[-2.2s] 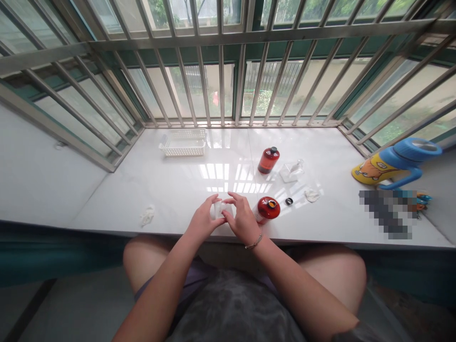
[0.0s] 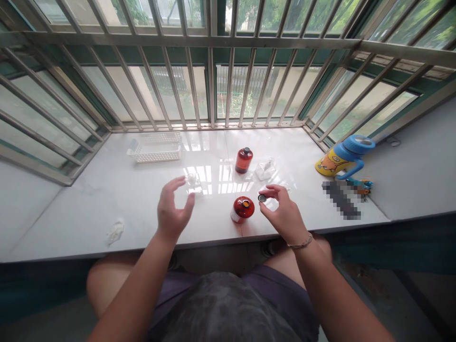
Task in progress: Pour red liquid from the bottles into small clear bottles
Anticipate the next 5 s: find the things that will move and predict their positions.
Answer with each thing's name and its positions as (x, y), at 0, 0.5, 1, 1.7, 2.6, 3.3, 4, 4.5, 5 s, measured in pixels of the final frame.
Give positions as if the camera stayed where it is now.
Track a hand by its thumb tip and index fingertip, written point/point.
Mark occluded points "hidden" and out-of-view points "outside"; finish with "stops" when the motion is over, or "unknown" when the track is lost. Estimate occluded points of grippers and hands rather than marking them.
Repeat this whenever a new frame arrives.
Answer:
red bottle with white label: (242, 209) (244, 209) (244, 209) (244, 207) (244, 207) (244, 207) (244, 215) (247, 249) (240, 249)
black bottle cap: (262, 199) (250, 204) (247, 204) (247, 204) (247, 205) (247, 205) (244, 206) (237, 216) (237, 222)
left hand: (195, 195)/(187, 182) (252, 220)/(247, 190) (252, 220)/(246, 194) (250, 219)/(246, 194) (250, 219)/(245, 194) (249, 218)/(245, 195) (251, 221)/(245, 198) (244, 232)/(236, 210) (247, 242)/(236, 216)
right hand: (263, 204)/(267, 189) (253, 208)/(246, 192) (249, 210)/(254, 189) (246, 214)/(257, 195) (251, 218)/(261, 204) (250, 211)/(257, 196) (246, 210)/(257, 200) (258, 220)/(257, 210) (253, 234)/(250, 219)

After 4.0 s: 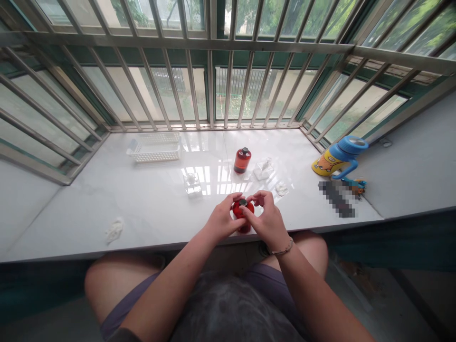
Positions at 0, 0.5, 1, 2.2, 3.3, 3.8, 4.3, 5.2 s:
clear square pump bottle: (193, 185) (193, 185) (193, 185) (193, 185) (193, 185) (192, 182) (235, 182) (246, 184)
red bottle with white label: (242, 213) (245, 244) (239, 245) (234, 243) (273, 182) (273, 182) (274, 180) (275, 171)
black bottle cap: (242, 203) (236, 213) (235, 218) (233, 221) (279, 173) (279, 173) (281, 172) (282, 162)
left hand: (249, 218)/(243, 196) (242, 228)/(235, 208) (245, 238)/(234, 213) (243, 243)/(234, 221) (262, 195)/(257, 176) (196, 187)/(183, 175) (237, 191)/(231, 175) (248, 152)/(245, 149)
right hand: (244, 207)/(254, 197) (255, 216)/(255, 207) (251, 230)/(248, 215) (252, 233)/(250, 224) (277, 229)/(275, 225) (280, 197)/(292, 186) (278, 187)/(287, 175) (265, 158)/(267, 158)

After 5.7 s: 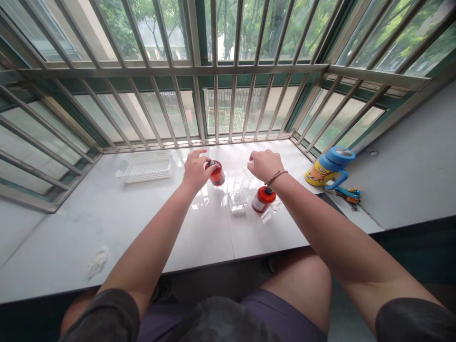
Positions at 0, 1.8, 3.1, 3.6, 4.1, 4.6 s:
clear square pump bottle: (237, 202) (236, 202) (229, 191) stops
red bottle with white label: (216, 174) (156, 229) stops
clear square pump bottle: (252, 174) (213, 224) (208, 241) (209, 239) (209, 242) (210, 243)
white pump head with tube: (257, 181) (257, 181) (203, 240) (205, 239) (204, 244) (203, 244)
black bottle cap: (212, 164) (150, 222) stops
left hand: (215, 166)/(212, 165) (103, 305)/(85, 301) (168, 295)/(169, 298) (209, 249)/(206, 230) (213, 251)/(205, 232) (212, 251)/(205, 233)
right hand: (250, 163)/(251, 162) (241, 194)/(242, 187) (200, 239)/(207, 227) (202, 240)/(209, 231) (211, 245)/(209, 227) (212, 251)/(215, 225)

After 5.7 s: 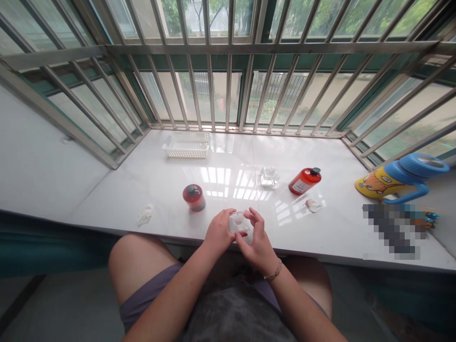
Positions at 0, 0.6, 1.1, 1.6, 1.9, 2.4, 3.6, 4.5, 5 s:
red bottle with white label: (194, 198) (194, 198) (194, 198) (194, 198) (194, 198) (194, 198) (193, 197) (221, 265) (227, 267)
white pump head with tube: (242, 222) (242, 222) (248, 219) (253, 222) (283, 219) (329, 212) (324, 213) stops
black bottle cap: (191, 190) (191, 190) (191, 190) (191, 190) (191, 190) (191, 190) (191, 190) (231, 258) (238, 262)
left hand: (242, 230)/(237, 213) (241, 230)/(237, 213) (243, 232)/(237, 213) (242, 231)/(236, 212) (244, 233)/(236, 212) (243, 232)/(236, 212) (202, 202)/(186, 189) (222, 271)/(221, 247) (225, 277)/(228, 249)
right hand: (238, 234)/(251, 209) (236, 226)/(249, 205) (245, 223)/(258, 201) (245, 228)/(257, 207) (274, 218)/(286, 206) (322, 210)/(334, 206) (241, 247)/(237, 243) (226, 274)/(232, 258) (226, 270)/(238, 257)

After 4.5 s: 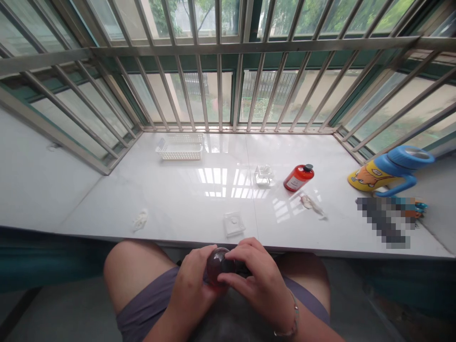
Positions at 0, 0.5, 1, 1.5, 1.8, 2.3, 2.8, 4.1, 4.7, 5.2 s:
red bottle with white label: (217, 267) (223, 268) (224, 266) (227, 264) (226, 264) (227, 266) (227, 269) (219, 270) (219, 267) (258, 271)
black bottle cap: (226, 260) (233, 264) (232, 260) (234, 259) (234, 259) (236, 261) hidden (256, 191) (245, 191) (245, 191)
left hand: (219, 273)/(217, 249) (222, 279)/(224, 251) (222, 279)/(228, 249) (225, 276)/(229, 247) (227, 277)/(230, 247) (228, 276)/(230, 246) (229, 284)/(232, 250) (223, 291)/(220, 250) (226, 285)/(221, 246) (272, 295)/(259, 242)
right hand: (222, 276)/(227, 261) (222, 273)/(234, 258) (226, 274)/(233, 253) (232, 269)/(242, 234) (232, 272)/(236, 237) (234, 268)/(235, 240) (240, 278)/(226, 258) (251, 192)/(251, 192) (260, 218)/(258, 215) (266, 238)/(243, 249)

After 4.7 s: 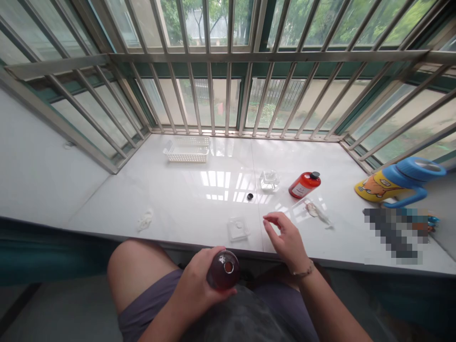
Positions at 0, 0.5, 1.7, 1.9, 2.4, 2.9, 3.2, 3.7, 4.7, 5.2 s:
red bottle with white label: (223, 272) (264, 278) (281, 243) (279, 243) (283, 242) (283, 242) (284, 242) stops
clear square pump bottle: (237, 230) (237, 230) (245, 242) (245, 244) stops
left hand: (230, 290)/(226, 250) (279, 304)/(266, 248) (252, 259)/(240, 224) (252, 261)/(242, 227) (250, 261)/(241, 228) (250, 263)/(239, 229) stops
right hand: (265, 223)/(264, 220) (271, 245)/(249, 255) (302, 232)/(289, 228) (301, 233)/(289, 227) (304, 233)/(294, 228) (303, 235)/(297, 227) (305, 234)/(299, 227) stops

